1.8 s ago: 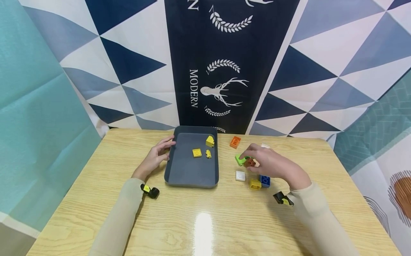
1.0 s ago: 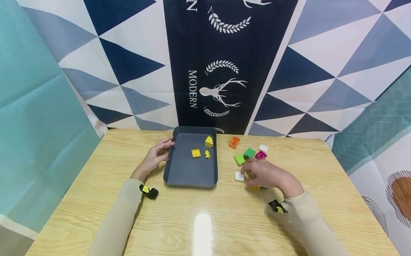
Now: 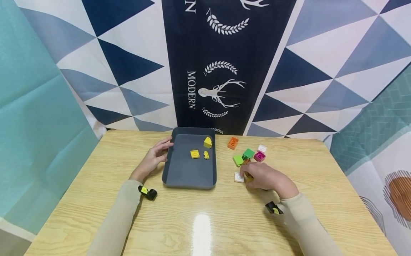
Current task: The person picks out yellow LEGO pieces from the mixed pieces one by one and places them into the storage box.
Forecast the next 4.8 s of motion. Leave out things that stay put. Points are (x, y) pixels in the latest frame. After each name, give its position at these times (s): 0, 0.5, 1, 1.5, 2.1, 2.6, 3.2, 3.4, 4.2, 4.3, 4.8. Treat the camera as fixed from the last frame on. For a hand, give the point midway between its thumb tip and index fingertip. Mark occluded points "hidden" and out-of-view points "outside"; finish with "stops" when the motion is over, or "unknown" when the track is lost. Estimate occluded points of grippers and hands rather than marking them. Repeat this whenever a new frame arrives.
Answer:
yellow square LEGO brick: (249, 178) (249, 178) (249, 177) (251, 175) (251, 171) (251, 170) (250, 163) (251, 161) (250, 161) (250, 160) (251, 153)
right hand: (251, 184) (254, 183) (253, 182) (253, 180) (254, 177) (254, 176) (253, 168) (253, 166) (252, 165) (252, 164) (253, 157)

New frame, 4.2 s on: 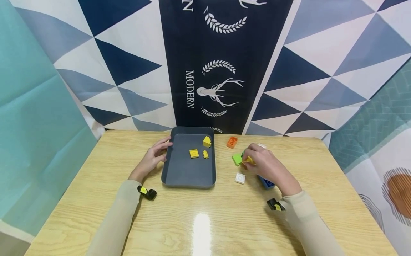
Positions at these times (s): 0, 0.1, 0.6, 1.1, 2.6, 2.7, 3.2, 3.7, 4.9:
yellow square LEGO brick: (249, 160) (249, 159) (250, 152) (246, 153) (224, 150) (222, 150) (213, 150) (205, 150) (196, 154)
right hand: (251, 164) (251, 163) (252, 156) (249, 157) (227, 154) (225, 154) (216, 154) (208, 155) (200, 159)

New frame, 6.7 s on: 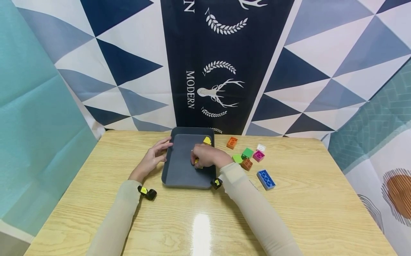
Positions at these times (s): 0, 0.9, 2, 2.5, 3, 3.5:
right hand: (202, 166) (201, 166) (191, 159) (196, 158) (206, 155) (222, 150)

